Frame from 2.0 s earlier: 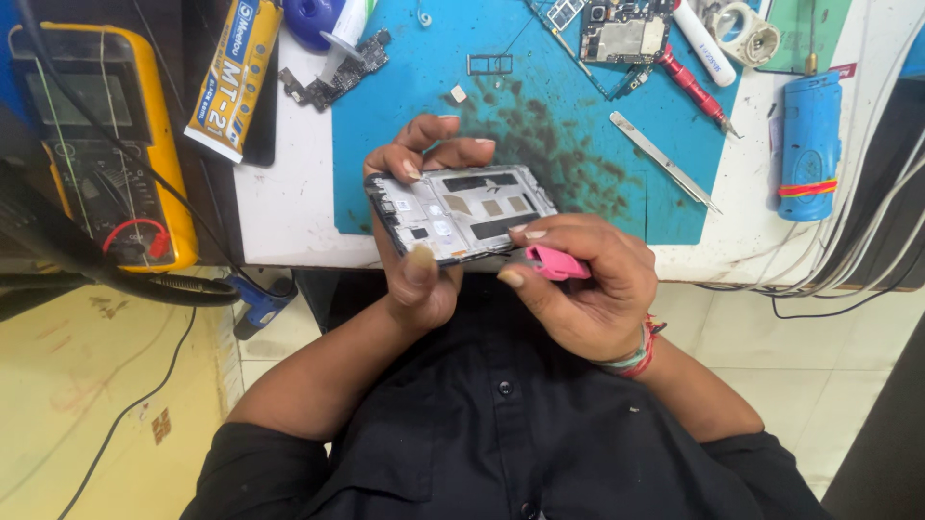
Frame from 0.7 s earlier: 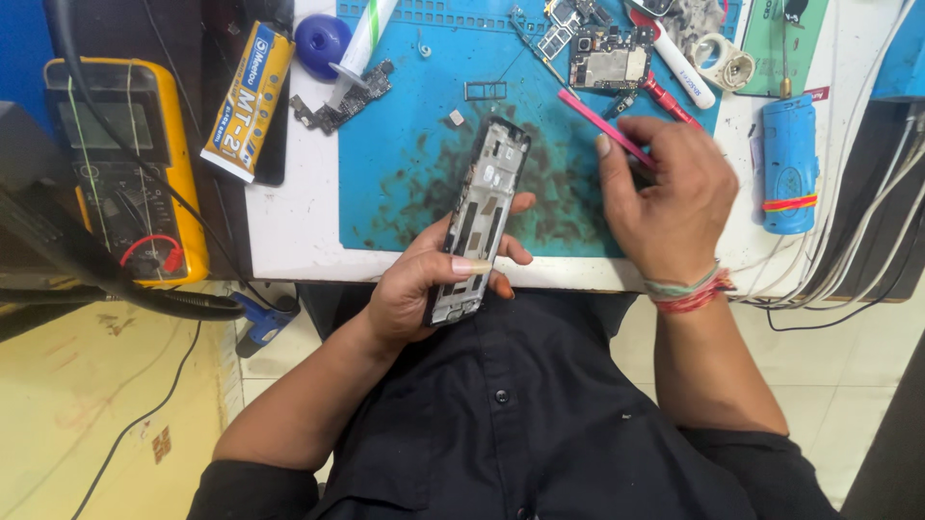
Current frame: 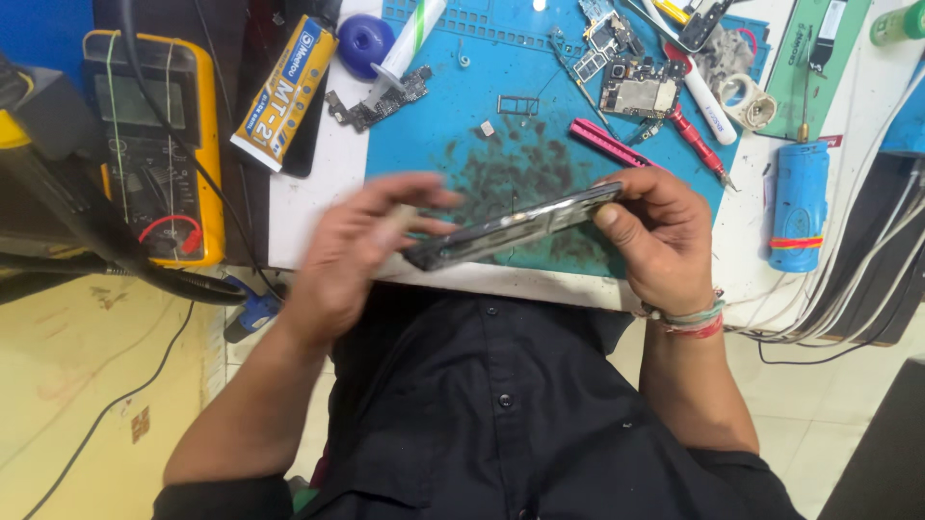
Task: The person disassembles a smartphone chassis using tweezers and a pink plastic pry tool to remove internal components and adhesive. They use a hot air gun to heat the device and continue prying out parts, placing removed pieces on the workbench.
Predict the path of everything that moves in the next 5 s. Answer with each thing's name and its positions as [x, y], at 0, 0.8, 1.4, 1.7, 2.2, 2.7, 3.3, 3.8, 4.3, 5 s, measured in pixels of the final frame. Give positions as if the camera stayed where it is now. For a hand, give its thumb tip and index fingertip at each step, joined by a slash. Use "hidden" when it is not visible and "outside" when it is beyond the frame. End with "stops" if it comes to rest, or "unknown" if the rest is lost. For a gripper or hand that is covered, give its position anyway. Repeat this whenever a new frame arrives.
smartphone chassis: [516, 227] [522, 217] [509, 225] [518, 188] [548, 163] [554, 160] [559, 151] stops
black and yellow hot air gun: [22, 152] [9, 124] outside [121, 238] [502, 312] [521, 270] [519, 257] [523, 257] [527, 262] [531, 262]
left hand: [394, 222]/[432, 185] [33, 242]/[132, 197] outside/[11, 173] outside [410, 367]/[377, 319] [443, 322]/[422, 286] [443, 315]/[421, 281] [448, 318]/[426, 280] [454, 321]/[433, 283] [459, 322]/[443, 283]
right hand: [601, 214]/[603, 191] [611, 211]/[619, 196] [598, 218]/[604, 202] [615, 203]/[616, 183] [638, 195]/[644, 171] [646, 197]/[654, 171] [640, 200]/[654, 180] [638, 203]/[656, 182] [632, 204]/[651, 181] [634, 200]/[648, 180]

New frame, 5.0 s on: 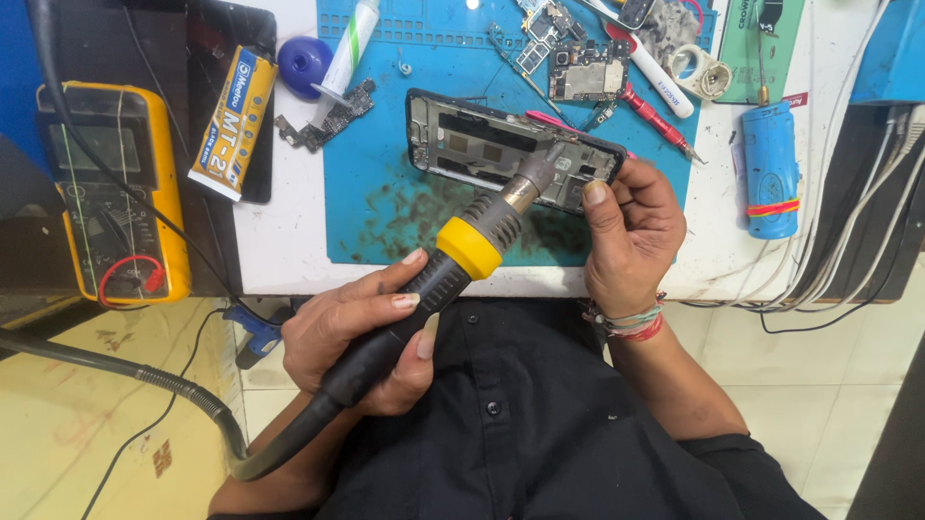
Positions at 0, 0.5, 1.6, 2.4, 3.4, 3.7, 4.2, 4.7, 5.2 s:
smartphone chassis: [513, 150] [513, 151] [513, 151] [513, 151] [518, 149] [520, 149] [537, 141] [492, 147] [495, 153]
black and yellow hot air gun: [448, 269] [451, 266] [448, 265] [452, 264] [428, 286] [412, 281] [361, 308] outside outside
left hand: [426, 331]/[402, 294] [430, 330]/[404, 292] [427, 330]/[400, 292] [430, 331]/[407, 292] [404, 359]/[375, 314] [390, 352]/[360, 310] [345, 368]/[317, 323] outside outside/[23, 228]
right hand: [595, 188]/[607, 167] [593, 189]/[605, 168] [591, 191]/[605, 169] [590, 192]/[605, 168] [600, 189]/[621, 173] [604, 189]/[625, 173] [615, 186]/[639, 168] [572, 182]/[589, 160] [576, 185]/[590, 166]

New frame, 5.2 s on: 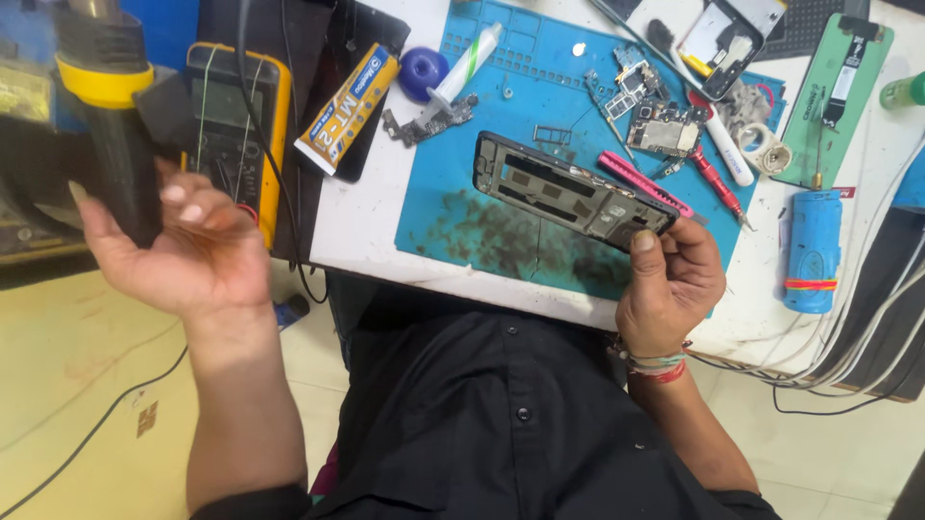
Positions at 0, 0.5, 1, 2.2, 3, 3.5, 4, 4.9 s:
smartphone chassis: [574, 192] [555, 195] [519, 219] [520, 244] [521, 250] [517, 252] stops
pink utility knife: [645, 183] [645, 183] [645, 183] [663, 223] [661, 226] [651, 247] [622, 285] [632, 268]
black and yellow hot air gun: [111, 113] [120, 134] [238, 148] stops
left hand: [75, 203]/[152, 178] [105, 227]/[208, 210] [559, 290]/[468, 162] [525, 287]/[529, 209] [523, 289]/[509, 244] [522, 290]/[502, 253] [522, 293]/[497, 258] [525, 295]/[534, 227]
right hand: [645, 234]/[661, 219] [628, 240]/[647, 223] [597, 254]/[600, 233] [605, 231]/[617, 214] [587, 232]/[585, 223] [586, 240]/[584, 230] [581, 253]/[575, 242] [577, 240]/[580, 224]

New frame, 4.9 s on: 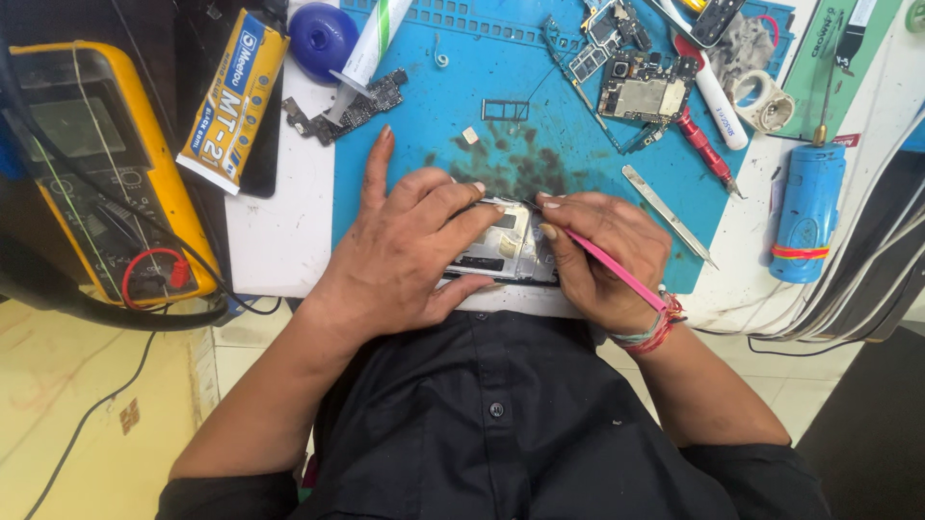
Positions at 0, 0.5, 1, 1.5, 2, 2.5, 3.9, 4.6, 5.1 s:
pink utility knife: [611, 264] [616, 267] [617, 252] [616, 260] [614, 258] [652, 235] [616, 256] [628, 248] [627, 252]
left hand: [489, 287]/[495, 210] [492, 289]/[507, 211] [492, 290]/[505, 200] stops
right hand: [547, 222]/[551, 208] [541, 227]/[545, 215] [536, 228]/[541, 209] [536, 232]/[539, 206] [541, 223]/[546, 200] [576, 215]/[578, 192] [546, 220]/[553, 200] stops

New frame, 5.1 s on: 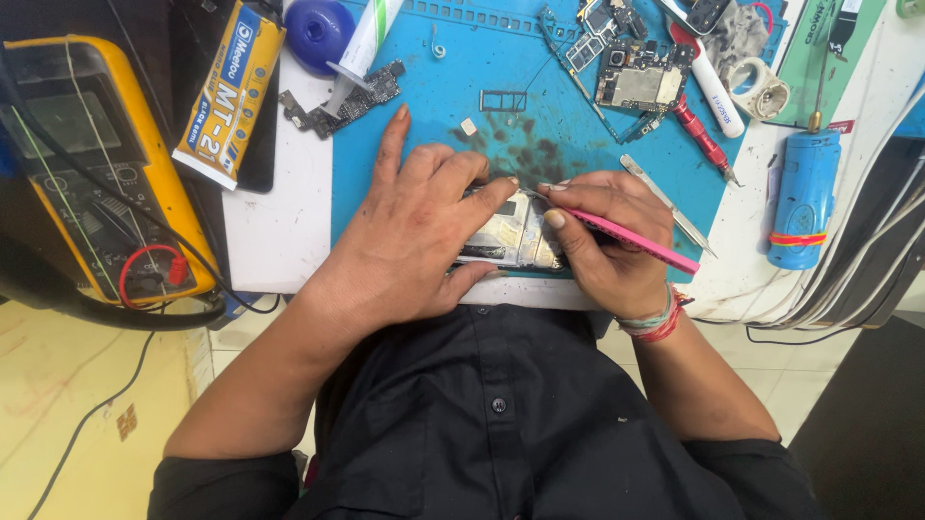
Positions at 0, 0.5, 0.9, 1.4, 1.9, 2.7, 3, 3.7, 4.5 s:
pink utility knife: [626, 235] [617, 248] [637, 247] [623, 242] [596, 259] [573, 258] [590, 250] [592, 244] [717, 236]
left hand: [491, 274]/[507, 182] [491, 275]/[507, 184] [488, 275]/[507, 184] [491, 276]/[509, 182] [490, 274]/[510, 184] [490, 276]/[508, 183] [491, 274]/[509, 184] [489, 279]/[492, 163] [491, 279]/[492, 163]
right hand: [549, 208]/[551, 188] [548, 210]/[548, 196] [569, 207]/[579, 187] [556, 218]/[572, 189] [540, 224]/[555, 206] [527, 222]/[540, 202] [531, 216]/[548, 199] [530, 215]/[545, 197] [660, 214]/[662, 197]

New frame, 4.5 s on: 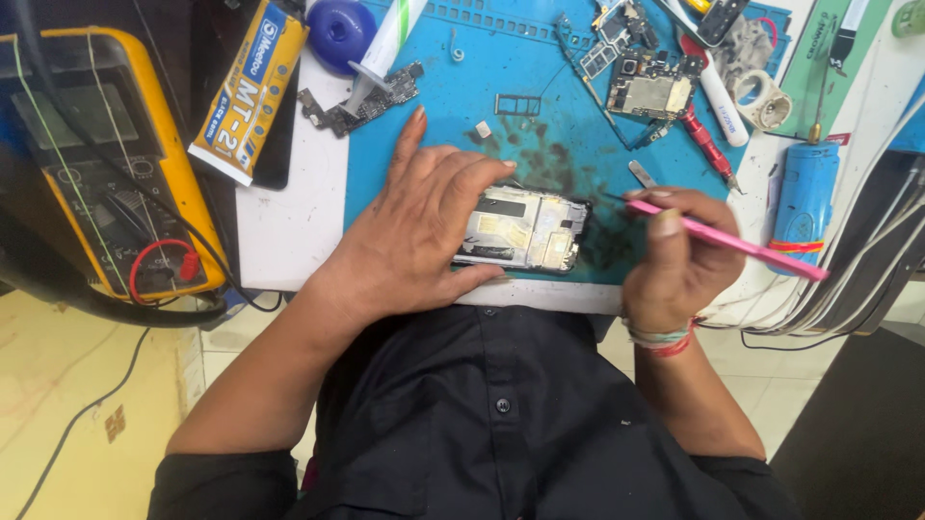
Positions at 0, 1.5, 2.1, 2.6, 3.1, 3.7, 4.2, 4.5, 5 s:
pink utility knife: [723, 238] [622, 271] [602, 291] [640, 275] [658, 261] [635, 279] [631, 285] [636, 281] [656, 267]
left hand: [500, 278]/[505, 163] [512, 275]/[479, 218] [512, 274]/[475, 220] [515, 274]/[473, 224] [519, 269]/[465, 225] stops
right hand: [667, 216]/[669, 201] [587, 254]/[567, 225] [585, 263]/[557, 226] [588, 242]/[587, 216] [601, 244]/[588, 222] [602, 249]/[577, 221] [608, 251]/[572, 224] [607, 252]/[574, 226] [604, 243]/[588, 223]

